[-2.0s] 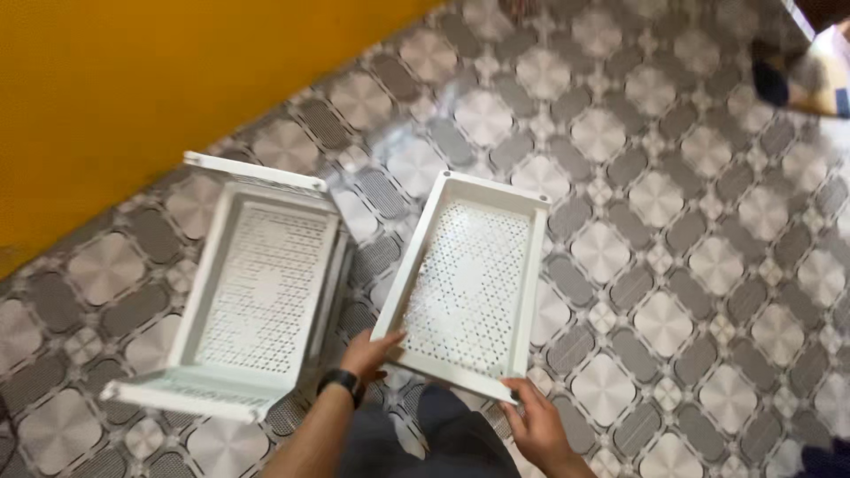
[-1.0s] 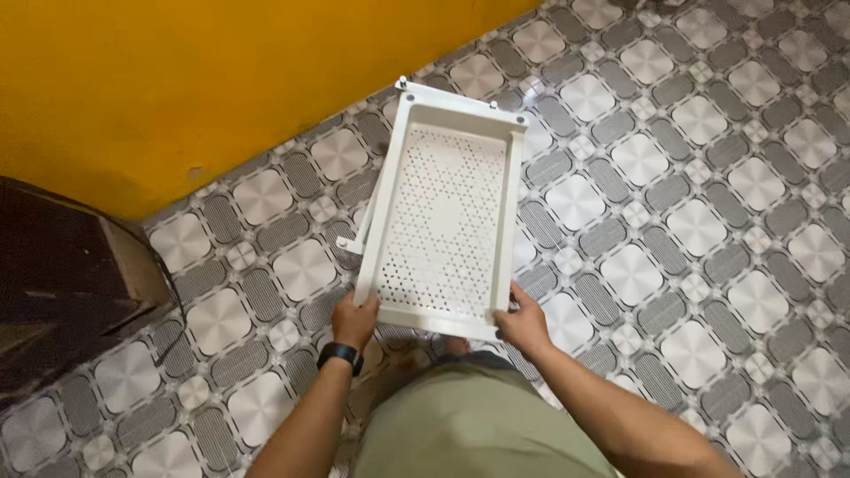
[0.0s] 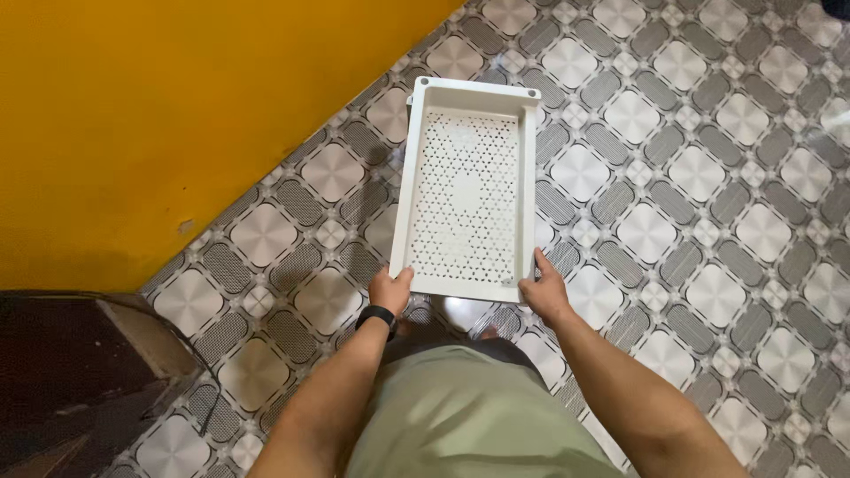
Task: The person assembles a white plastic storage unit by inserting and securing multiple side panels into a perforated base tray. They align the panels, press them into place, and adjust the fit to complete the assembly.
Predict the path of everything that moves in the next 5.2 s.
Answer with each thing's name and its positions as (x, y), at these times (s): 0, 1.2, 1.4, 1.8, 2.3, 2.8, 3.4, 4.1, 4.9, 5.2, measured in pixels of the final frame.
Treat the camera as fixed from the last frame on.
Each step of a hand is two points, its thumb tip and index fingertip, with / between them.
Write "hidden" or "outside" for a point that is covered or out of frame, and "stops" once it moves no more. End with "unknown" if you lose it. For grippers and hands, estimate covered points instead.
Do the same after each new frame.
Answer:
white perforated plastic tray: (467, 190) (464, 182) (465, 181) (471, 182) (472, 183) (463, 182) (455, 180) (444, 167) (452, 159) (451, 154)
left hand: (408, 269)/(402, 272) (412, 259)/(402, 265) (406, 258)/(400, 261) (397, 260)/(395, 260) (400, 262)/(396, 263) (405, 268)/(401, 270) (407, 269)/(397, 273) (423, 262)/(416, 263) stops
right hand: (523, 283)/(539, 248) (518, 270)/(527, 238) (523, 274)/(532, 244) (522, 289)/(522, 279) (527, 289)/(522, 288) (528, 278)/(526, 276) (527, 272)/(529, 271) (544, 181)/(544, 195) (456, 250)/(464, 254) (451, 253)/(461, 259)

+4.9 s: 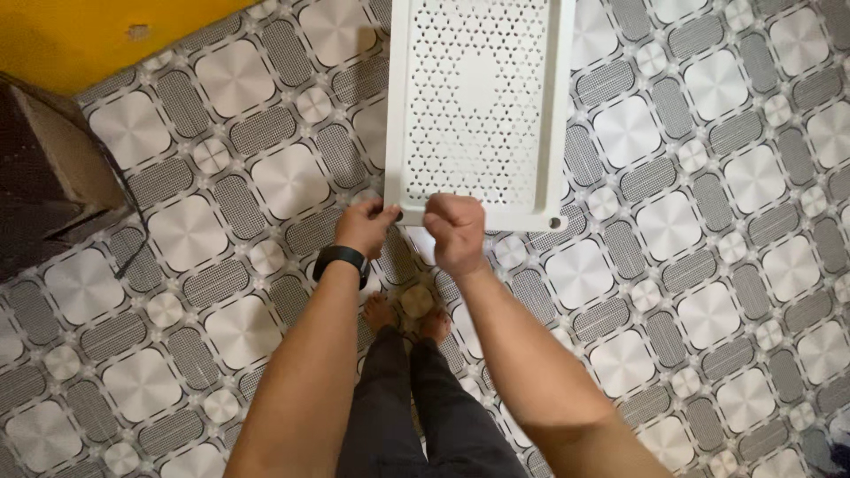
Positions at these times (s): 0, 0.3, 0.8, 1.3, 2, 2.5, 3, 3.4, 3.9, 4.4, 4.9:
white perforated plastic tray: (477, 88) (478, 80) (467, 76) (480, 79) (457, 80) (453, 77) (460, 69) (426, 63) (427, 69) (439, 81) (451, 71)
white plastic rack with side panels: hidden hidden hidden hidden hidden hidden (377, 119) (351, 124) (350, 129) hidden hidden
left hand: (397, 206)/(390, 206) (397, 205)/(385, 202) (393, 206)/(386, 204) (405, 208)/(396, 211) (421, 222)/(426, 229) (427, 193)/(420, 208) (434, 192)/(430, 195) (426, 185)/(417, 198) (423, 187)/(410, 200) (421, 195)/(404, 206) (449, 170)/(451, 170)
right hand: (428, 213)/(437, 220) (420, 214)/(430, 225) (523, 198)/(522, 213) (451, 214)/(457, 225) (431, 222)/(445, 235) (443, 214)/(453, 238) (479, 184)/(491, 208) (512, 166)/(512, 186) (529, 158)/(539, 179) (572, 144)/(574, 169) (549, 182)/(554, 205)

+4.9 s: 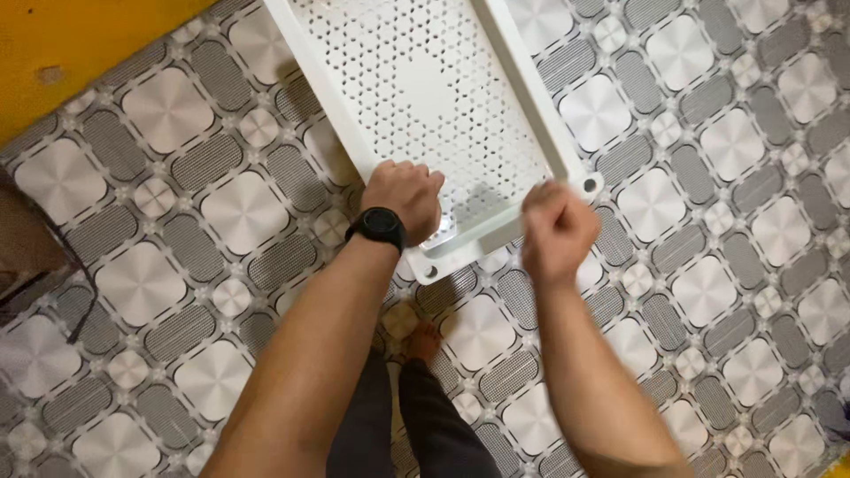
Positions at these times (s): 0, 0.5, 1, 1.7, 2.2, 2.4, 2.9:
white perforated plastic tray: (422, 93) (426, 93) (416, 94) (422, 85) (419, 78) (419, 69) (416, 77)
left hand: (428, 194)/(430, 194) (430, 194)/(432, 188) (429, 193)/(431, 184) (432, 188)/(431, 179) (430, 179)/(425, 175) (430, 177)/(431, 167) (513, 208)/(493, 176)
right hand: (534, 206)/(541, 228) (489, 235)/(491, 259) (586, 181)/(587, 205) (482, 251)/(472, 254) (609, 164)/(605, 164) (576, 150)/(563, 141) (561, 152)/(543, 151)

